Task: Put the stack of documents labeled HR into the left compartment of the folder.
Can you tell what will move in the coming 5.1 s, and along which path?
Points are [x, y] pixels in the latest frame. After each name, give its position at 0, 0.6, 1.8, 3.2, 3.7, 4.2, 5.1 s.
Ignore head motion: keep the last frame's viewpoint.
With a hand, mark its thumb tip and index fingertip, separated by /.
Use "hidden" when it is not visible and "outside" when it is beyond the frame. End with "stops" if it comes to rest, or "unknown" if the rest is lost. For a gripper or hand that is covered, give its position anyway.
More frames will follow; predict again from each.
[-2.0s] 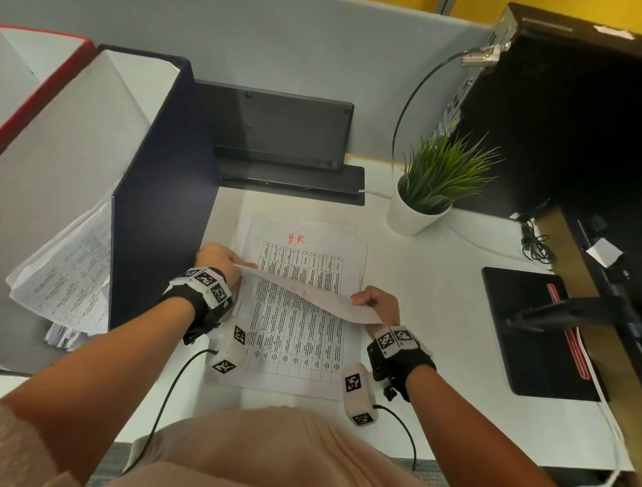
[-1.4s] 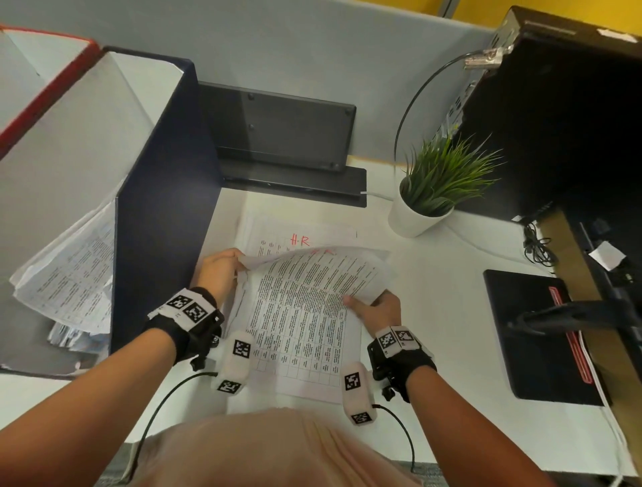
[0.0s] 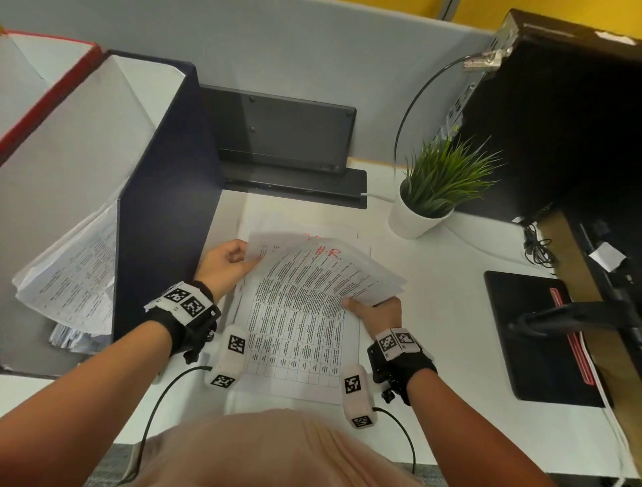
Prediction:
stack of printed sheets labeled HR: [303, 306] [302, 317] [302, 312] [302, 314] [302, 314] [317, 244] [297, 218]
left hand: [262, 261]/[260, 258] [262, 263]/[241, 275] [260, 256]/[260, 257] [262, 261]/[264, 249] [249, 262]/[266, 265] [279, 244]/[274, 221] [274, 244]/[270, 232]
right hand: [343, 300]/[353, 288] [355, 309]/[357, 311] [360, 309]/[363, 306] [343, 301]/[360, 302] [344, 303]/[362, 286] [364, 238]/[368, 226] [325, 247]/[339, 230]

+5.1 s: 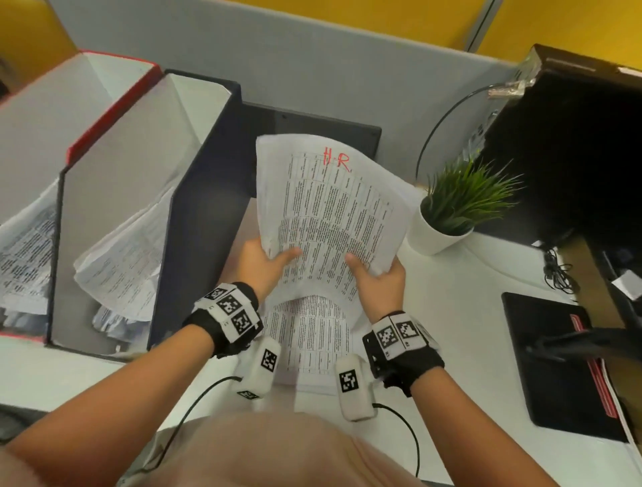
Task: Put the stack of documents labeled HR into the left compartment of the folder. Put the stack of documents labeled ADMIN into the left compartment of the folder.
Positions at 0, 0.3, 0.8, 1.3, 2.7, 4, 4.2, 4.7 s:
stack of printed sheets labeled HR: [323, 226] [312, 173] [43, 151] [57, 178] hidden hidden hidden hidden
stack of printed sheets labeled ADMIN: [309, 341] [309, 341] [309, 341] [309, 341] [309, 341] [315, 314] stops
left hand: [300, 249]/[297, 238] [257, 200]/[240, 192] outside [53, 225]/[19, 206] [277, 286]/[255, 277] [260, 266]/[265, 267] [284, 268]/[269, 273] [258, 277]/[262, 285]
right hand: [347, 255]/[362, 239] [338, 239]/[360, 217] [336, 313]/[358, 286] [338, 325]/[370, 289] [337, 329]/[372, 287] [372, 311]/[368, 306] [372, 312]/[369, 305] [359, 306]/[369, 308]

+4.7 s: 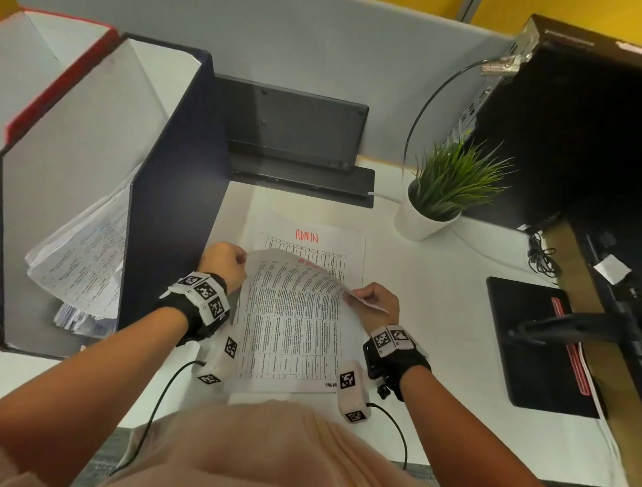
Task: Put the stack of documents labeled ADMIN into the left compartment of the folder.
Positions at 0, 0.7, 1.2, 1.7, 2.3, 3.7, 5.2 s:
stack of printed sheets labeled ADMIN: [296, 311] [295, 314] [296, 316] [300, 311] [297, 314] [302, 293] [300, 166]
left hand: [238, 266]/[243, 276] [243, 253]/[252, 254] [244, 267]/[245, 266] [256, 251]/[262, 250] [264, 255]/[251, 254] [246, 221]/[273, 239] [243, 171]/[238, 157]
right hand: [344, 294]/[355, 297] [359, 302]/[358, 298] [357, 302]/[355, 298] [345, 296]/[362, 288] [362, 308]/[361, 298] [347, 274]/[359, 279] [329, 232]/[349, 215]

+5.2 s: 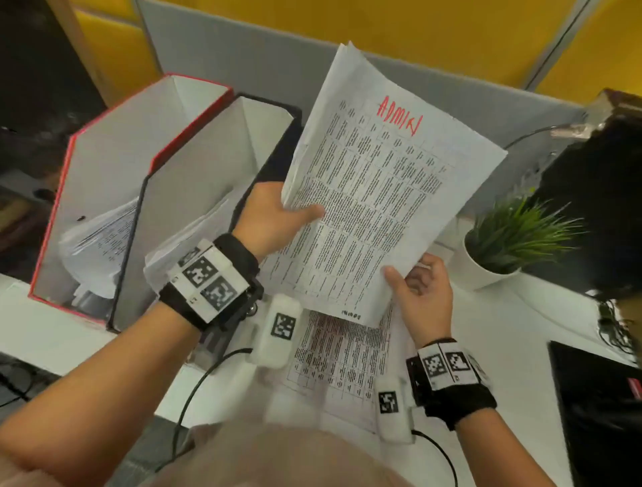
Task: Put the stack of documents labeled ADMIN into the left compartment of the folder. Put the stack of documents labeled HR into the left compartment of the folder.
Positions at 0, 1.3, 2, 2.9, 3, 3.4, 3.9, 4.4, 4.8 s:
stack of printed sheets labeled ADMIN: [366, 206] [212, 189] [215, 216] [186, 260] stops
stack of printed sheets labeled HR: [339, 356] [339, 356] [339, 356] [339, 356] [339, 356] [356, 333] [354, 338] stops
left hand: [321, 206]/[319, 194] [201, 213]/[181, 133] [235, 158]/[241, 134] [309, 297]/[301, 301] [306, 296]/[299, 306] [316, 282]/[321, 281] [313, 272]/[317, 281] [319, 286]/[316, 285] [307, 289]/[318, 294]
right hand: [387, 269]/[408, 255] [373, 347]/[409, 316] [374, 347]/[414, 318] [374, 351]/[412, 321] [375, 352]/[411, 314] [374, 338]/[418, 305] [401, 345]/[400, 341] [405, 348]/[407, 343] [391, 335]/[404, 331]

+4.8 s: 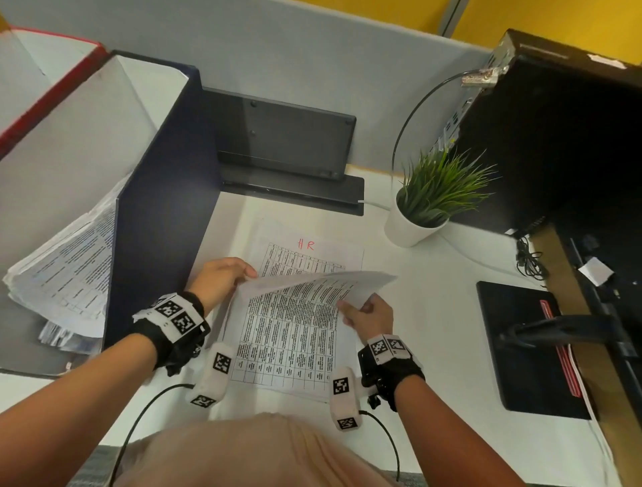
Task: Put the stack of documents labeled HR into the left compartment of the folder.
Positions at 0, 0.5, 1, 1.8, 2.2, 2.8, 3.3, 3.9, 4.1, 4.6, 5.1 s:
stack of printed sheets labeled HR: [296, 321] [294, 320] [297, 317] [292, 322] [295, 322] [300, 298] [291, 251] [287, 222] [161, 163] outside outside
left hand: [242, 274]/[254, 278] [257, 276]/[245, 280] [249, 268]/[258, 266] [227, 277]/[238, 282] [247, 267]/[257, 260] [249, 244]/[263, 254] [260, 233]/[253, 217] [253, 233]/[248, 234] [172, 174]/[153, 189] outside outside
right hand: [337, 304]/[348, 299] [347, 310]/[354, 311] [338, 305]/[359, 289] [338, 313]/[348, 307] [349, 318]/[354, 315] [342, 279]/[349, 277] [333, 240]/[347, 226] [323, 242]/[339, 226] [305, 244]/[319, 224] [311, 311]/[343, 286] [312, 327]/[355, 290]

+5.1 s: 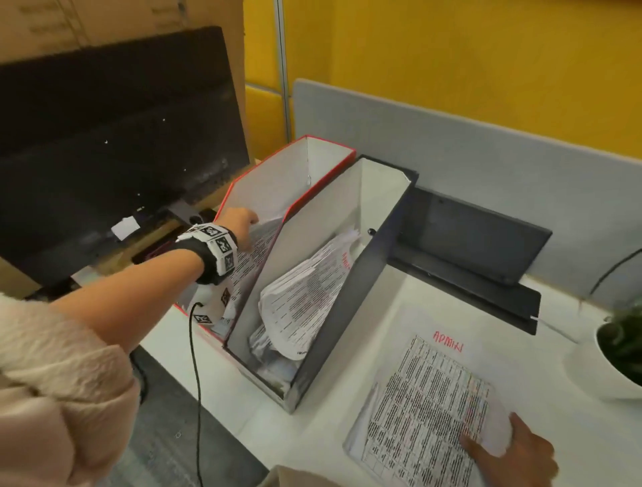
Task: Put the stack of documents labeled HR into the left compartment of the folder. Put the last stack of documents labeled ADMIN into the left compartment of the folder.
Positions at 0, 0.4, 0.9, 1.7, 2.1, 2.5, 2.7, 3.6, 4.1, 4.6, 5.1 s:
stack of printed sheets labeled HR: [253, 251] [265, 268] [265, 268] hidden hidden hidden hidden hidden hidden hidden hidden
stack of printed sheets labeled ADMIN: [429, 412] [429, 412] [429, 412] [451, 431] [460, 434] stops
left hand: [251, 250]/[252, 226] [283, 197]/[284, 189] [455, 337]/[465, 339] [403, 356]/[389, 366] [402, 348]/[410, 356] [395, 328]/[401, 342] [418, 358]/[407, 349] [402, 339]/[397, 338] [405, 345]/[401, 349] [381, 360]/[399, 359] [410, 359]/[396, 356]
right hand: [452, 441]/[512, 422] [454, 436]/[516, 420] [458, 435]/[515, 418] [457, 442]/[497, 403] [476, 424]/[535, 408] [505, 450]/[511, 458] [503, 445]/[516, 454] [507, 453]/[528, 465] [506, 447]/[520, 452] [488, 435]/[517, 416] [505, 453]/[518, 453]

